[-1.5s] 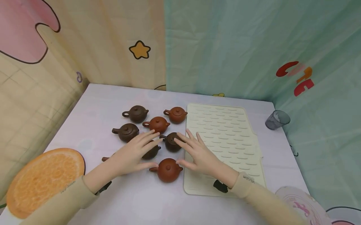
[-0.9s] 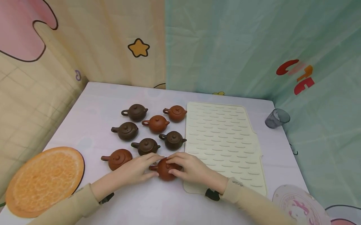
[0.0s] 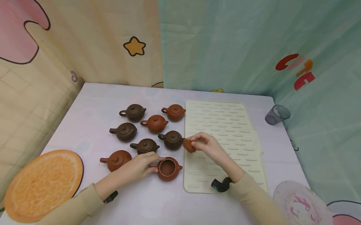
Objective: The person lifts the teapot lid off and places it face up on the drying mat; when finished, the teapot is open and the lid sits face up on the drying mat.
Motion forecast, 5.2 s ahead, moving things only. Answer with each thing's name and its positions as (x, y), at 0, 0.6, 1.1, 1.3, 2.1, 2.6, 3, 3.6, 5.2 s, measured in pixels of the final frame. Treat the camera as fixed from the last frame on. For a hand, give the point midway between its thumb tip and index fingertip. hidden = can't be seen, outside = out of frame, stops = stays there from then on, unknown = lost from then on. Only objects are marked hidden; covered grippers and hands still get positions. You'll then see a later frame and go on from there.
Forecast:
red-brown clay teapot lid: (189, 146) (239, 113) (235, 115) stops
dark brown clay teapot lid: (173, 137) (173, 137) (173, 137) (173, 137) (173, 137) (173, 137) (173, 137) (173, 137) (242, 131)
left hand: (159, 167) (159, 167) (159, 167) (159, 167) (159, 167) (159, 161) (161, 132) (164, 136) (164, 136)
right hand: (190, 144) (242, 107) (240, 109) (240, 110) (241, 110) (240, 108) (198, 119) (170, 137) (242, 125)

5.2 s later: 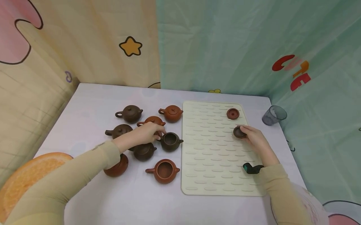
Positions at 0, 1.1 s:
left hand: (161, 138) (159, 115)

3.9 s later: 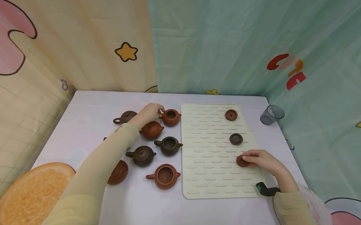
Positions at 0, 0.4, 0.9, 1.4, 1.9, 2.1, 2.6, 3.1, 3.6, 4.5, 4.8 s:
orange-red clay teapot lid: (152, 128) (152, 128) (152, 128) (152, 128) (151, 126) (151, 126) (158, 123) (211, 140) (218, 160) (217, 167) (215, 167)
left hand: (161, 114) (161, 114) (161, 111) (140, 124) stops
right hand: (242, 159) (242, 155) (233, 142) (178, 128) (149, 124) (147, 125) (159, 120) (210, 135) (215, 156) (215, 163) (214, 159)

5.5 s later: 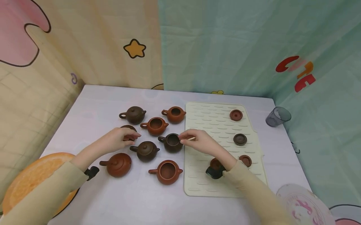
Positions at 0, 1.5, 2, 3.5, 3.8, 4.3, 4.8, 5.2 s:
dark brown clay teapot lid: (146, 148) (168, 134) (214, 133) (217, 143) stops
left hand: (135, 141) (136, 149) (136, 149) (137, 149) (134, 145) (118, 151) (109, 163) (107, 163)
right hand: (178, 140) (168, 132) (213, 129) (220, 138) (219, 137) (195, 130) (127, 146) (110, 164)

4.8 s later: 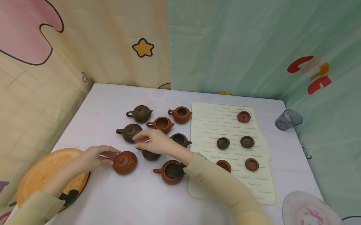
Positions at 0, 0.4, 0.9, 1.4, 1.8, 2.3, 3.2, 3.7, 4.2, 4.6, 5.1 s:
red-brown clay teapot lid: (123, 161) (121, 159) (121, 160) (137, 143) (205, 115) (224, 123) (223, 127) stops
left hand: (114, 160) (113, 161) (112, 161) (113, 160) (113, 161) (113, 161) (114, 153) (121, 126) (123, 130) stops
right hand: (133, 144) (116, 161) (119, 163) (137, 142) (204, 112) (224, 119) (224, 123) (179, 111) (126, 125) (125, 130) (126, 130)

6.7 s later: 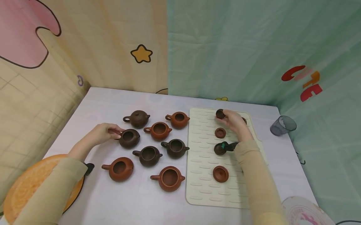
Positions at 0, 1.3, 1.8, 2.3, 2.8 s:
dark brown clay teapot lid: (221, 114) (216, 120) (217, 118) stops
left hand: (120, 136) (120, 136) (120, 135) (120, 134) (125, 116)
right hand: (223, 110) (218, 114) (219, 114) (219, 112) (183, 103)

